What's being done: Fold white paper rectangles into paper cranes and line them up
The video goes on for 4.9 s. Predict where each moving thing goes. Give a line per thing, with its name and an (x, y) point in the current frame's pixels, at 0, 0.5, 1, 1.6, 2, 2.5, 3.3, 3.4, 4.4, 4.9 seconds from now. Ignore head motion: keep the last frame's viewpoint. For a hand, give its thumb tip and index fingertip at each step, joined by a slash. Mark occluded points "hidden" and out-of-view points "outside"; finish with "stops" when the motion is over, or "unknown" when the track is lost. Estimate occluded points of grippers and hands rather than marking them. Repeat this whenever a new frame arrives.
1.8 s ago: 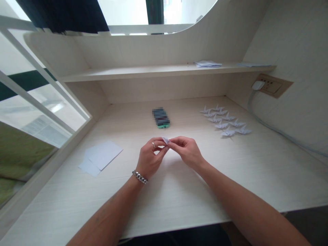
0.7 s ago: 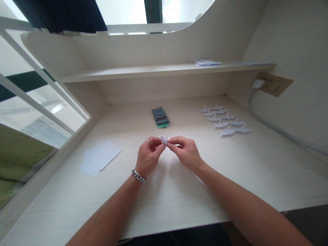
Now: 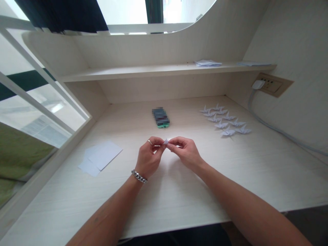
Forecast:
white paper crane: (166, 142) (167, 143) (167, 144) (166, 148) (167, 147) (168, 147) (165, 151) stops
left hand: (167, 145)/(164, 144) (167, 146)/(166, 145) (169, 147)/(165, 143) (169, 145)/(166, 147) (170, 146)/(166, 145) (170, 147)/(167, 147) (169, 146)/(167, 150) stops

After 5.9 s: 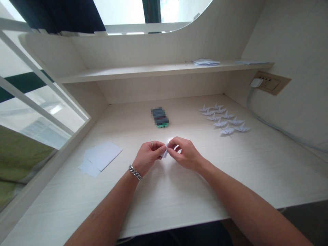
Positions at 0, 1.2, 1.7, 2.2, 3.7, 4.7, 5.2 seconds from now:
white paper crane: (166, 152) (165, 152) (166, 149) (165, 146) (167, 147) (166, 146) (166, 144)
left hand: (169, 147)/(167, 150) (169, 147)/(167, 150) (169, 147)/(167, 150) (168, 144)/(165, 145) (168, 146)/(162, 144) stops
right hand: (168, 149)/(168, 150) (169, 148)/(168, 150) (170, 147)/(167, 150) (168, 146)/(166, 148) (168, 141)/(169, 145) (168, 143)/(168, 147) (170, 145)/(169, 144)

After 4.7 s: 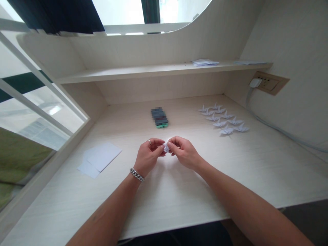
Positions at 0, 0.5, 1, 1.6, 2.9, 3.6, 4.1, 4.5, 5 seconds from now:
left hand: (167, 145)/(164, 144) (166, 145)/(162, 144) (168, 148)/(165, 149) (169, 149)/(165, 157) (165, 143)/(165, 151) (166, 145)/(164, 153) (162, 142)/(161, 149) (165, 143)/(163, 151) (159, 141)/(156, 148)
right hand: (168, 143)/(168, 147) (169, 146)/(168, 145) (170, 149)/(173, 155) (167, 145)/(169, 155) (173, 141)/(175, 149) (172, 142)/(172, 150) (176, 138)/(178, 144) (181, 129)/(179, 141) (174, 138)/(178, 145)

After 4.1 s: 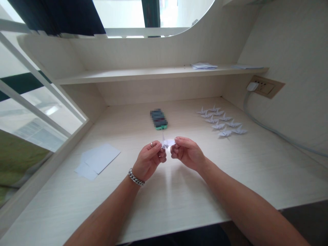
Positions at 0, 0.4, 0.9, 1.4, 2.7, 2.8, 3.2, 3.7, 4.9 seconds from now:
white paper crane: (167, 143) (168, 144) (167, 143) (168, 143) (179, 133) (181, 133) (186, 118) (189, 113) (192, 115)
left hand: (162, 144)/(160, 151) (165, 145)/(162, 153) (158, 143)/(155, 150) (164, 144)/(161, 151) (168, 149)/(164, 154) (168, 149)/(165, 155) (167, 150)/(165, 156) (167, 149)/(165, 157) (158, 150)/(159, 152)
right hand: (175, 140)/(178, 146) (180, 132)/(178, 143) (173, 140)/(177, 147) (175, 137)/(179, 144) (181, 132)/(181, 135) (184, 131)/(184, 133) (188, 118)/(187, 118) (191, 113)/(190, 114) (182, 138)/(181, 140)

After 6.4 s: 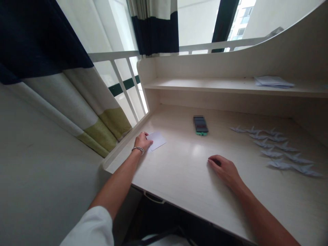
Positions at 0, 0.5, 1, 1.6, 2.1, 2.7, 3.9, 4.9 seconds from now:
white paper sheet: (156, 141) (198, 155) (205, 160) (207, 159) (205, 162) (206, 161) (206, 162) (204, 158)
left hand: (153, 142)/(149, 137) (192, 154)/(190, 157) (197, 157)/(193, 154) (194, 159)/(203, 157) (197, 166)/(201, 166) (198, 166)/(201, 165) (198, 167)/(201, 167) (197, 154)/(193, 153)
right hand: (211, 160)/(208, 161) (208, 154)/(206, 155) (214, 155)/(214, 158) (215, 156)/(214, 153) (212, 175)/(210, 164) (217, 170)/(210, 165) (217, 171)/(210, 168) (213, 158)/(216, 159)

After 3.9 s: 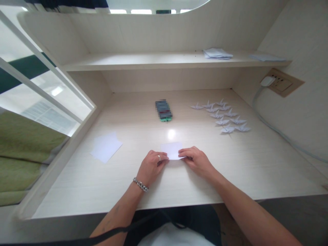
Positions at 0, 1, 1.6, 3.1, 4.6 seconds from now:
left hand: (166, 161)/(169, 159) (164, 147)/(160, 146) (164, 146)/(163, 148) (164, 147)/(161, 147) (162, 148)/(163, 147)
right hand: (184, 157)/(178, 157) (179, 146)/(182, 145) (179, 146)/(176, 146) stops

